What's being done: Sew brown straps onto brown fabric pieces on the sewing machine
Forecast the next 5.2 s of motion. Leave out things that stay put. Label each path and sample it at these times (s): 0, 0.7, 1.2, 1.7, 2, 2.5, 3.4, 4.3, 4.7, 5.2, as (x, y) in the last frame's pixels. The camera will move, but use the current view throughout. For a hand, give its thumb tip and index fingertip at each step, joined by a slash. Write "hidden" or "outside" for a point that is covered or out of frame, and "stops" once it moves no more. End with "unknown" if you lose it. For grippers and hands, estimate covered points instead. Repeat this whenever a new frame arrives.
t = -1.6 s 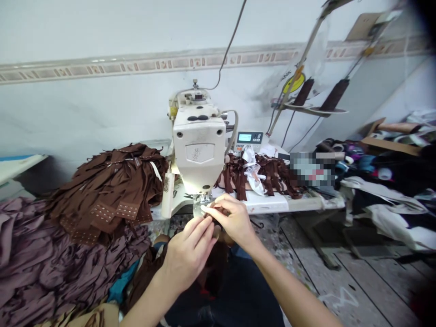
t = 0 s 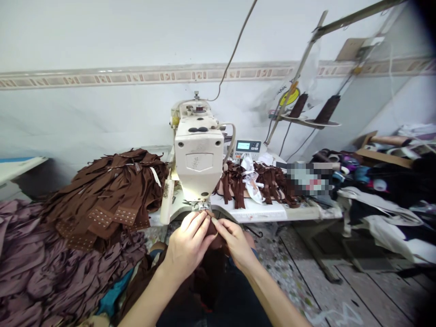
brown fabric piece: (213, 263) (202, 240) (208, 265) hidden hidden hidden hidden hidden hidden hidden
brown fabric piece: hidden hidden hidden (191, 266) (202, 270) (215, 283) (201, 303) (204, 307) (205, 286) (207, 269)
left hand: (211, 234)/(213, 218) (176, 243)/(179, 234) (171, 255)/(174, 251) (201, 259)/(199, 249) (204, 264)/(203, 263) (217, 260)/(216, 269) (218, 270)/(220, 280) (213, 276)/(212, 266) (208, 256)/(210, 265) (208, 246)/(210, 225)
right hand: (214, 222)/(211, 231) (202, 258)/(202, 235) (214, 273)/(212, 263) (213, 294)/(215, 296) (228, 266)/(230, 273) (218, 247)/(210, 241) (210, 255)/(219, 264) (216, 267)/(215, 276) (210, 248)/(210, 258) (201, 215)/(207, 220)

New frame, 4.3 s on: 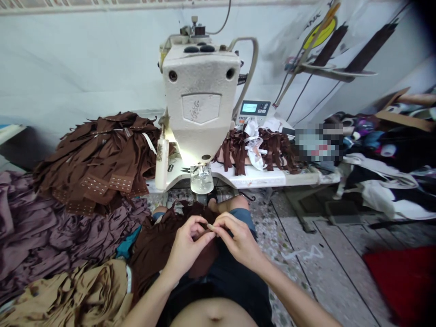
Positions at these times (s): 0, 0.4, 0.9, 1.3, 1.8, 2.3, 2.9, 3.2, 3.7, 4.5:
brown fabric piece: (204, 257) (204, 244) (206, 229) (211, 219) (211, 219) (202, 207) (206, 218) (211, 224) (203, 249) (202, 230)
left hand: (212, 233)/(210, 225) (208, 218)/(209, 226) (207, 209)/(209, 190) (210, 200)/(209, 181) (210, 196)/(208, 180) (185, 203)/(190, 195) (191, 211)/(199, 215) (201, 217)/(201, 211) (217, 236)/(211, 237) (196, 201)/(206, 194)
right hand: (215, 227)/(214, 234) (209, 211)/(209, 220) (200, 180)/(206, 185) (215, 186)/(209, 191) (217, 190)/(209, 194) (225, 191)/(217, 202) (230, 200)/(236, 210) (238, 215)/(245, 222) (208, 219)/(214, 222) (210, 181)/(214, 186)

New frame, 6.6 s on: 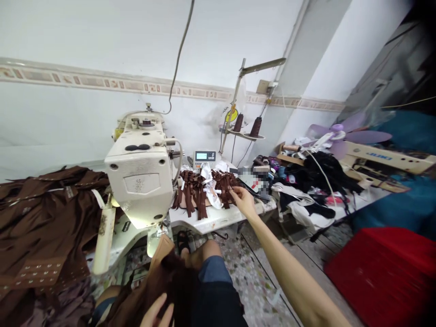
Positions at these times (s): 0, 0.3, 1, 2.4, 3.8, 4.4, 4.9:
brown fabric piece: hidden hidden (149, 309) (161, 314) (172, 293) (156, 312) outside
brown strap: (230, 191) (229, 192) (202, 321) (167, 282) (169, 262) (170, 253) (170, 265)
right hand: (228, 192)/(229, 193) (227, 191)/(230, 196) (202, 326)/(200, 324) (162, 246)/(167, 254) (177, 247)/(181, 262) (164, 272)/(176, 265) (172, 247)/(176, 248)

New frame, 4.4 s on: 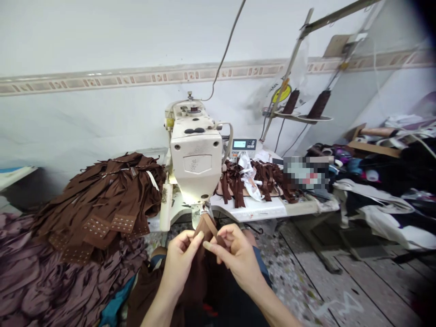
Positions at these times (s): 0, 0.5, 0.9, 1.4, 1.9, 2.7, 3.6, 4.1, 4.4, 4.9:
brown fabric piece: (201, 272) (208, 292) (212, 273) (217, 263) (209, 258) (212, 261) (206, 292) (214, 274) (218, 273) (214, 252)
brown strap: (213, 229) (214, 239) (208, 216) (212, 204) (215, 207) (229, 217) hidden hidden hidden hidden
left hand: (202, 235)/(201, 241) (212, 249)/(219, 246) (205, 243)/(207, 228) (211, 234)/(211, 217) (194, 245)/(195, 225) (172, 280)/(171, 283) (215, 261)/(214, 269) (209, 242)/(213, 223) (210, 240)/(211, 220) (199, 244)/(206, 229)
right hand: (209, 243)/(218, 240) (216, 224)/(219, 226) (210, 205)/(210, 207) (208, 197)/(205, 197) (216, 203)/(214, 207) (236, 226)/(243, 235) (212, 246)/(217, 253) (213, 211)/(215, 216) (218, 237)/(219, 254) (236, 197)/(233, 199)

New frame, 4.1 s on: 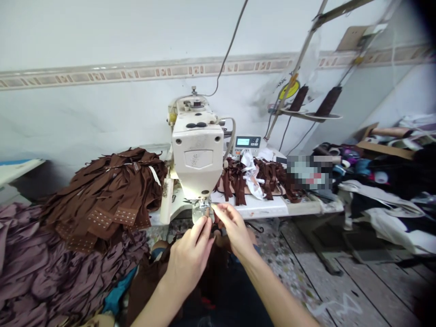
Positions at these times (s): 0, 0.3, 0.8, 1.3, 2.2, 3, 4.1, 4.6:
brown fabric piece: (213, 268) (216, 267) (213, 247) (209, 246) (203, 254) (217, 271) (210, 272) (213, 265)
brown strap: hidden hidden hidden (233, 173) (240, 281) (229, 270) (213, 250) (210, 220)
left hand: (209, 237)/(213, 219) (210, 235)/(211, 216) (199, 238)/(206, 224) (198, 242)/(204, 225) (251, 294)/(243, 267) (215, 239)/(217, 225) (212, 237)/(211, 222) (206, 234)/(213, 222)
right hand: (214, 207)/(215, 212) (218, 232)/(218, 249) (237, 194)/(234, 196) (229, 167)/(231, 168) (244, 287)/(246, 296) (226, 274)/(233, 277) (212, 235)/(215, 244) (210, 211)/(215, 213)

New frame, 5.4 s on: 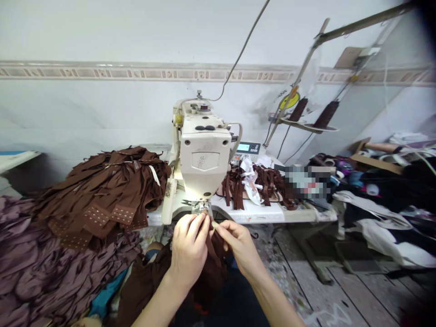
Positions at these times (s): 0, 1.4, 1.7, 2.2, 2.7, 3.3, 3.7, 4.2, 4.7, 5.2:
brown fabric piece: (211, 268) (196, 295) (200, 290) (201, 286) (196, 296) (205, 275) (208, 269) (207, 269) (208, 264) (203, 269)
brown strap: (212, 233) (213, 246) (214, 243) (210, 250) (206, 257) (210, 237) (211, 225) (210, 227) (209, 223) (209, 227)
left hand: (200, 231)/(211, 217) (206, 260)/(205, 242) (210, 256)/(214, 254) (203, 253)/(200, 241) (202, 258)/(209, 263) (201, 241)/(209, 226) (202, 241)/(215, 225) (198, 237)/(213, 221) (197, 231)/(211, 216) (199, 238)/(208, 223)
right hand: (216, 226)/(217, 235) (220, 239)/(220, 238) (214, 230)/(216, 232) (217, 236)/(221, 241) (211, 255)/(210, 251) (205, 215)/(212, 221) (215, 229)/(214, 242) (216, 229)/(216, 227) (215, 224)/(216, 224) (210, 234)/(208, 243)

